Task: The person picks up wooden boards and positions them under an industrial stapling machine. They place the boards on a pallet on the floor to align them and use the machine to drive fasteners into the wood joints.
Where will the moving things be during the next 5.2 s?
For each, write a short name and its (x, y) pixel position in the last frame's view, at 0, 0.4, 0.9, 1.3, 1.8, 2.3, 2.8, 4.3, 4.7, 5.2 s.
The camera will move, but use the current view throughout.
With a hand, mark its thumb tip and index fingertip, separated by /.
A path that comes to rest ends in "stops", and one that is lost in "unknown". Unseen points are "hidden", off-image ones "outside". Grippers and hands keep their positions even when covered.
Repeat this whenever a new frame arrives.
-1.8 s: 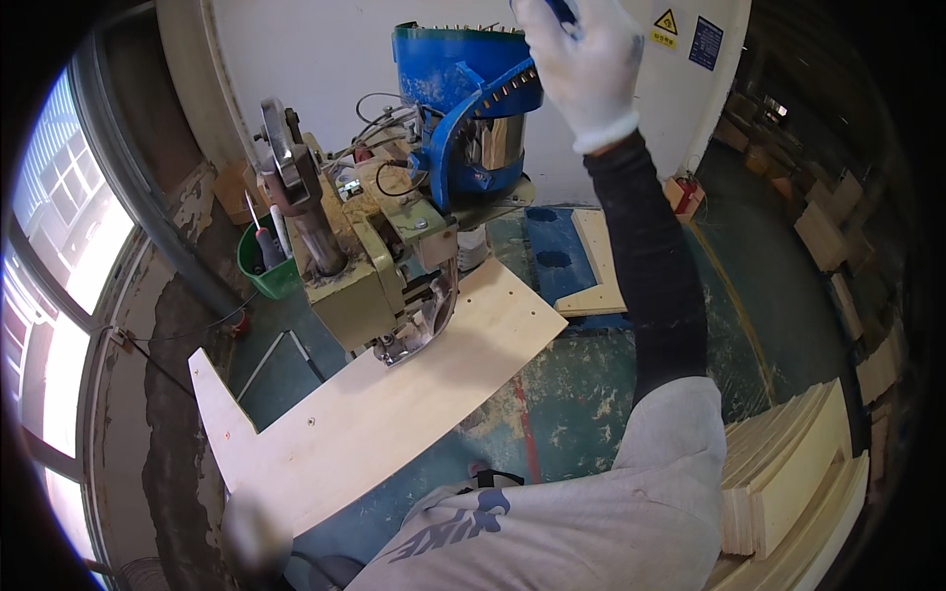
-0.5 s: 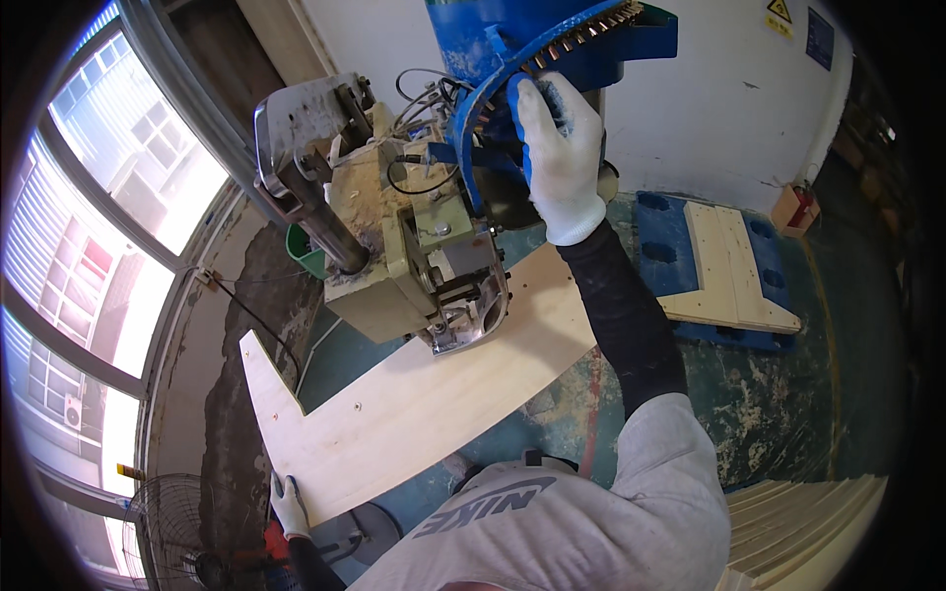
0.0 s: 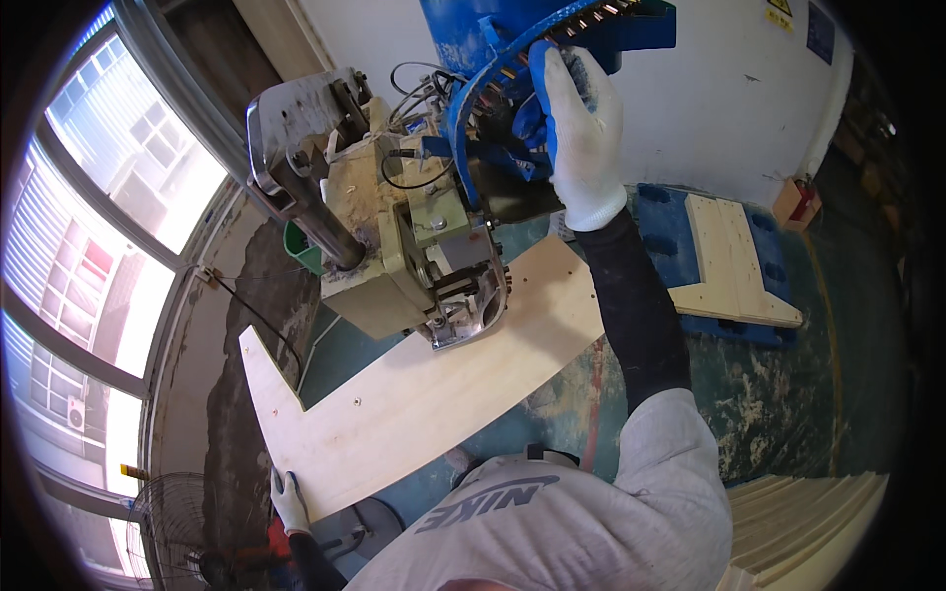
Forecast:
L-shaped pale plywood board: (417, 396) (417, 396) (431, 406) (410, 407) (375, 443) (373, 424) (371, 424) (344, 419) (340, 406) (338, 413)
left hand: (288, 475)/(276, 463) (286, 475)/(275, 465) (284, 464)/(276, 454) (281, 432)/(272, 420) (237, 458)/(234, 451) (240, 452)/(238, 446) (241, 448)/(240, 441) (225, 439)/(228, 440) (221, 416)/(225, 418) (224, 424)/(226, 425)
right hand: (542, 65)/(521, 68) (594, 86)/(573, 91) (654, 304)/(656, 298) (594, 367)/(583, 352) (525, 424)/(516, 409) (507, 403)/(506, 390) (497, 402)/(502, 390) (480, 391)/(485, 379) (474, 394)/(478, 387) (458, 391)/(459, 393)

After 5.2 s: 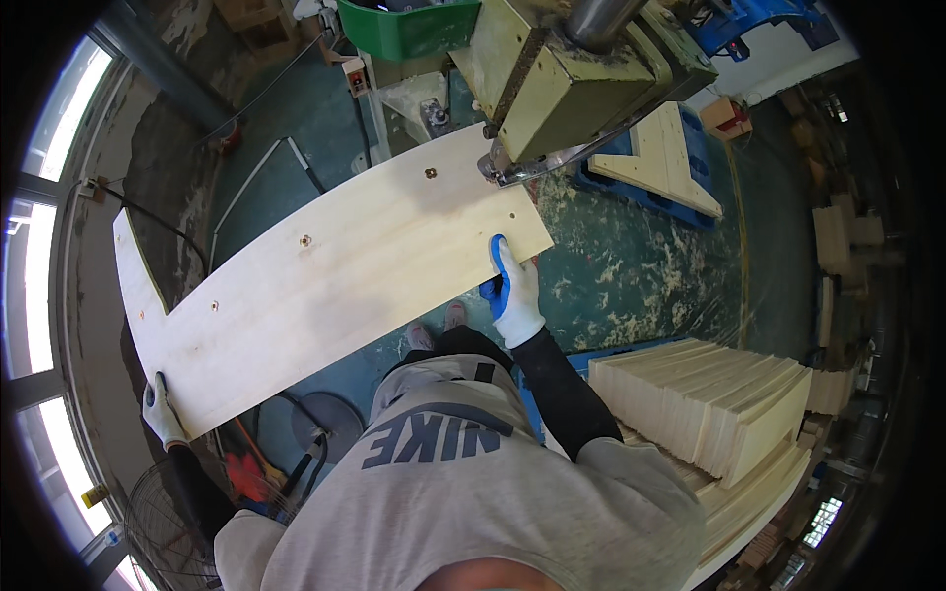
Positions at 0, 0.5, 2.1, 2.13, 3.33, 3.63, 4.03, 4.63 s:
L-shaped pale plywood board: (318, 295) (308, 282) (577, 271) (591, 263) (704, 125) (669, 126) (651, 135) (645, 156)
left hand: (156, 373)/(158, 373) (153, 366)/(154, 367) (419, 330)/(414, 342) (446, 323)/(439, 334) (692, 137)/(685, 137) (664, 146)/(658, 147) (644, 147)/(637, 148) (640, 146)/(634, 147)
right hand: (504, 235)/(495, 238) (482, 224)/(478, 233) (606, 279)/(611, 266) (594, 284)/(602, 271) (718, 171)/(715, 168) (690, 173)/(686, 169) (666, 172)/(663, 169) (685, 179)/(692, 177)

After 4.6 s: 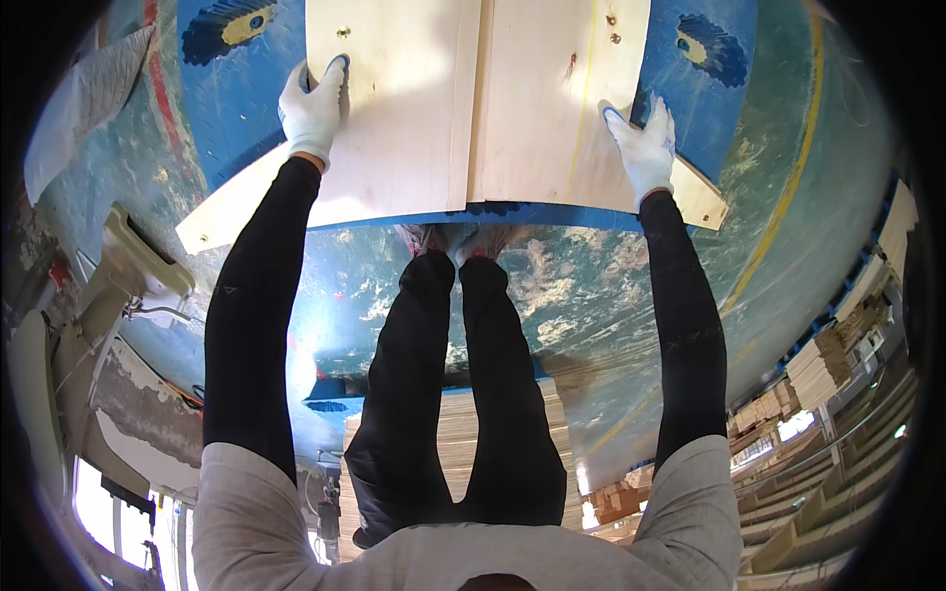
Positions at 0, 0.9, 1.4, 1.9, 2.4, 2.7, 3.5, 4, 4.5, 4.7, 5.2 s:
L-shaped pale plywood board: (396, 66) (405, 79) (414, 82) (411, 77) (433, 16) (406, 48) (416, 71) (418, 70) (421, 69) (422, 69) (421, 48)
L-shaped plywood board with yellow streak: (559, 66) (557, 74) (564, 79) (564, 81) (581, 68) (566, 78) (564, 81) (568, 81) (572, 81) (568, 78) (565, 62)
left hand: (342, 62)/(333, 65) (352, 75)/(325, 64) (362, 90)/(328, 68) (368, 97)/(326, 70) (503, 80)/(480, 24) (374, 56)/(315, 35) (376, 65)/(314, 43) unknown
right hand: (604, 112)/(654, 96) (607, 112)/(636, 91) (619, 112)/(640, 95) (619, 115)/(639, 98) (647, 163)/(666, 156) (626, 93)/(640, 83) (619, 114)/(627, 123) (627, 111)/(635, 120) (620, 125)/(636, 113) (626, 110)/(652, 91) (597, 78)/(638, 64)

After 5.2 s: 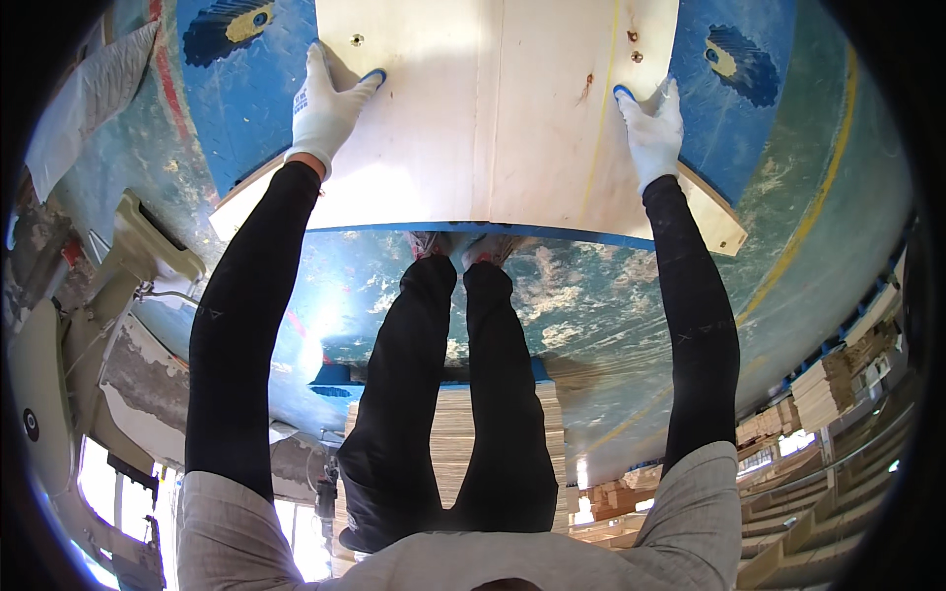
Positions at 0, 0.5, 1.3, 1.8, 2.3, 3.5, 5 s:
L-shaped pale plywood board: (411, 66) (376, 55) (315, 457) stops
L-shaped plywood board with yellow streak: (576, 77) (591, 52) outside stops
L-shaped plywood board with dark knots: hidden hidden outside (469, 579) outside (304, 565) (186, 541)
left hand: (378, 77)/(315, 48) (376, 80)/(320, 57) (383, 552)/(374, 533) (505, 585)/(509, 581) (541, 590)/(542, 590) outside/(323, 587) (200, 514)/(200, 506)
right hand: (616, 91)/(663, 76) (632, 103)/(681, 90) (364, 443)/(364, 419) (391, 557)/(389, 549) (448, 590)/(456, 578) (334, 494)/(295, 462) (195, 536)/(183, 519)

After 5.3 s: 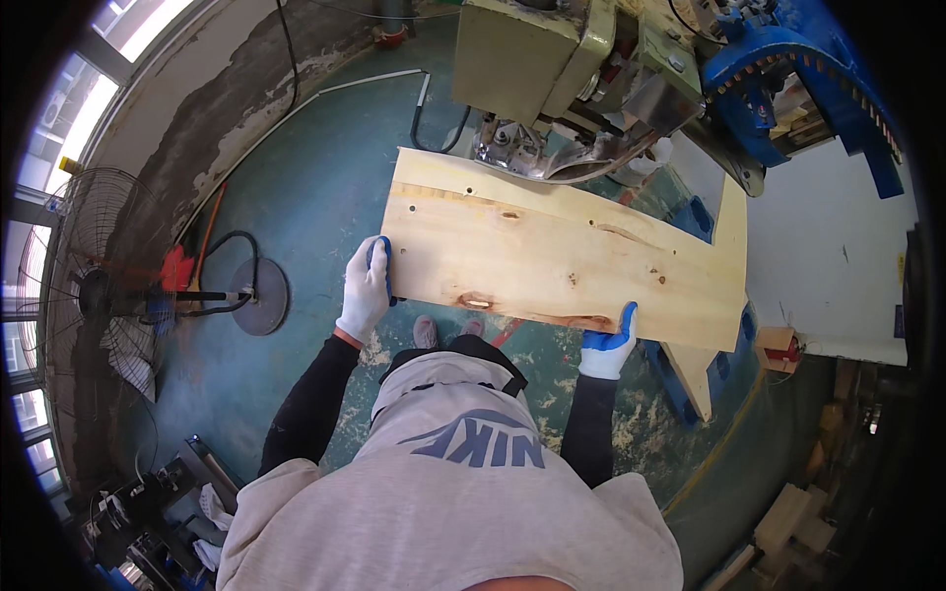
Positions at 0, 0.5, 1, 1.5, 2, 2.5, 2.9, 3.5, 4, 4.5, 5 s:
L-shaped plywood board with dark knots: (569, 259) (568, 238) (569, 244) (568, 242) (566, 247) (617, 255) (615, 261) (612, 257) (611, 265) (608, 266) (605, 258)
left hand: (383, 244)/(392, 242) (391, 199)/(385, 174) (396, 193)/(393, 173) (396, 197)/(397, 176) (395, 190)/(395, 168) (446, 182)/(449, 161) (444, 182)/(444, 166) (444, 171)/(444, 161) (423, 186)/(425, 214) (420, 187)/(421, 210) (431, 187)/(429, 209)
right hand: (633, 305)/(624, 290) (636, 293)/(632, 276) (637, 300)/(634, 284) (633, 306)/(628, 290) (631, 313)/(626, 296) (676, 320)/(670, 301) (668, 325)/(662, 306) (668, 321)/(658, 299) (667, 334)/(660, 311) (666, 340)/(659, 318) (660, 327)/(652, 309)

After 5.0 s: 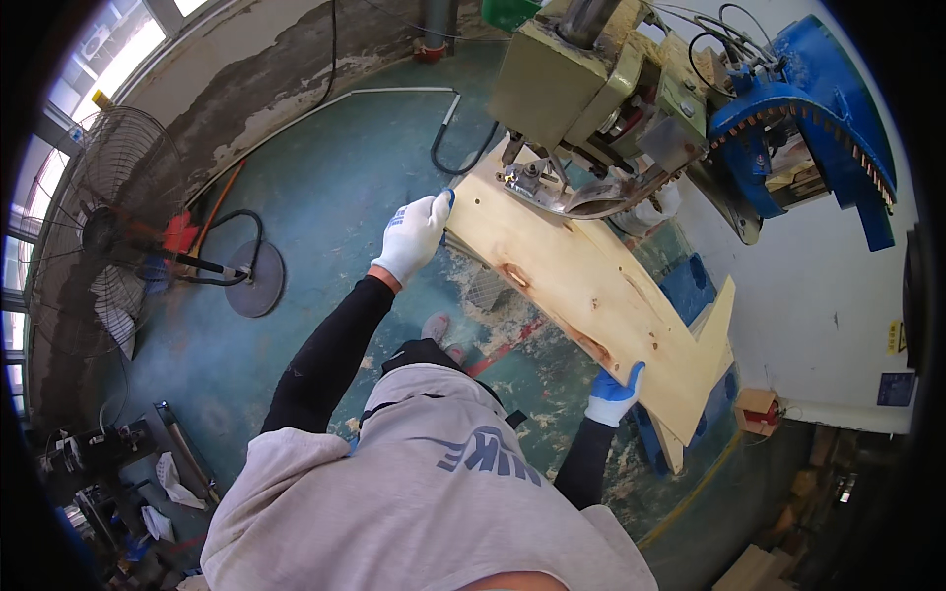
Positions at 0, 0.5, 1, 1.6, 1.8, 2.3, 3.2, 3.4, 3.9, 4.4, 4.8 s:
L-shaped plywood board with dark knots: (599, 288) (608, 286) (611, 277) (611, 275) (611, 273) (488, 282) (477, 212) (476, 215) (474, 216) (472, 208) (469, 207)
left hand: (447, 196)/(440, 218) (446, 194)/(448, 218) (467, 170)/(463, 198) (465, 170)/(460, 196) (464, 166)/(463, 193) (325, 210)/(338, 198) (344, 120)/(350, 111) (343, 127)/(348, 119) (350, 119)/(357, 112) (345, 99)/(356, 95) (348, 78)/(361, 72)
right hand: (642, 367)/(637, 349) (660, 370)/(657, 349) (656, 361)/(651, 343) unknown

